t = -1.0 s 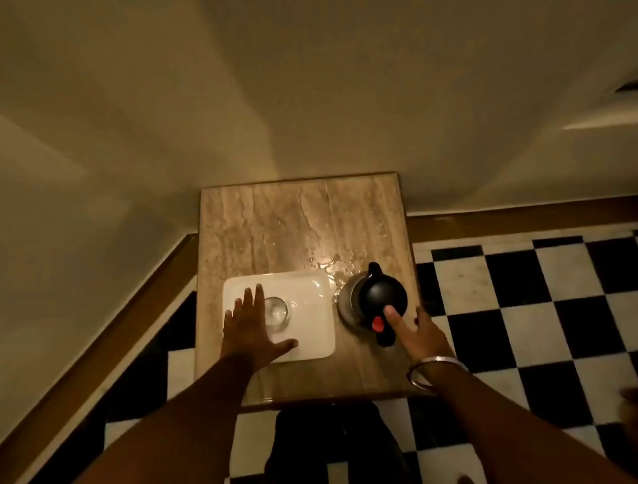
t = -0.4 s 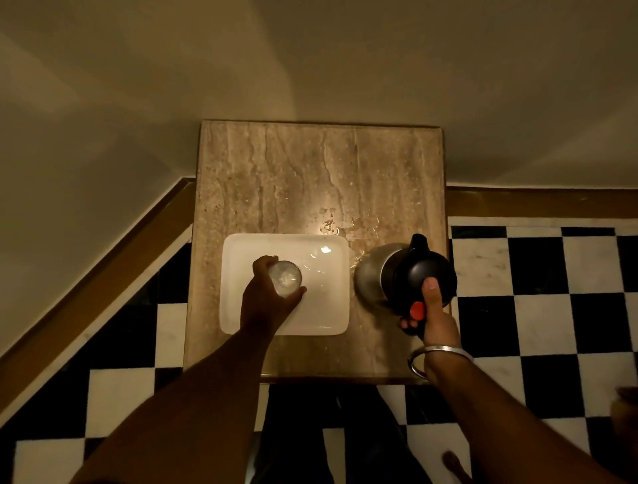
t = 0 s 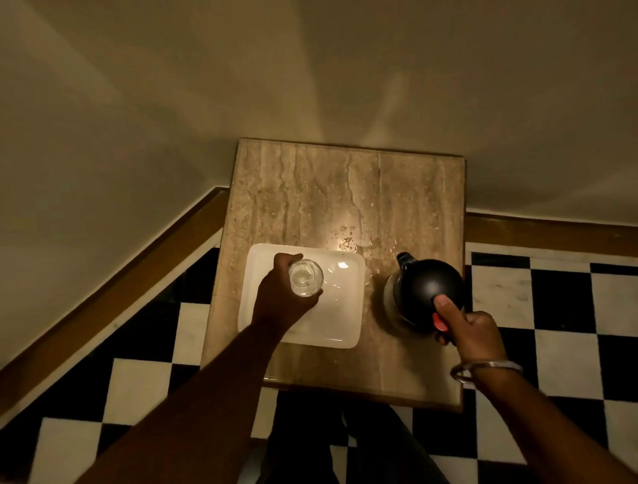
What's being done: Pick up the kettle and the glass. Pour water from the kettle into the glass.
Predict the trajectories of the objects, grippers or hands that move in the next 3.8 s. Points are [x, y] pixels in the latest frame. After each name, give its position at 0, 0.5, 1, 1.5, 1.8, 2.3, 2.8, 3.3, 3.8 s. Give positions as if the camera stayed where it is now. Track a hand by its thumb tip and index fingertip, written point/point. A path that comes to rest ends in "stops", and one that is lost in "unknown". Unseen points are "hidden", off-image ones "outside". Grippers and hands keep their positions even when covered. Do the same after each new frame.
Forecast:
steel kettle with black lid: [424, 295] [551, 357] hidden hidden hidden hidden hidden hidden hidden
small clear drinking glass: [305, 278] [311, 279] [218, 298] hidden hidden hidden hidden hidden hidden
left hand: [325, 295]/[298, 258] [349, 311]/[313, 242] [294, 363]/[220, 208] unknown
right hand: [439, 299]/[434, 332] outside/[618, 402] unknown

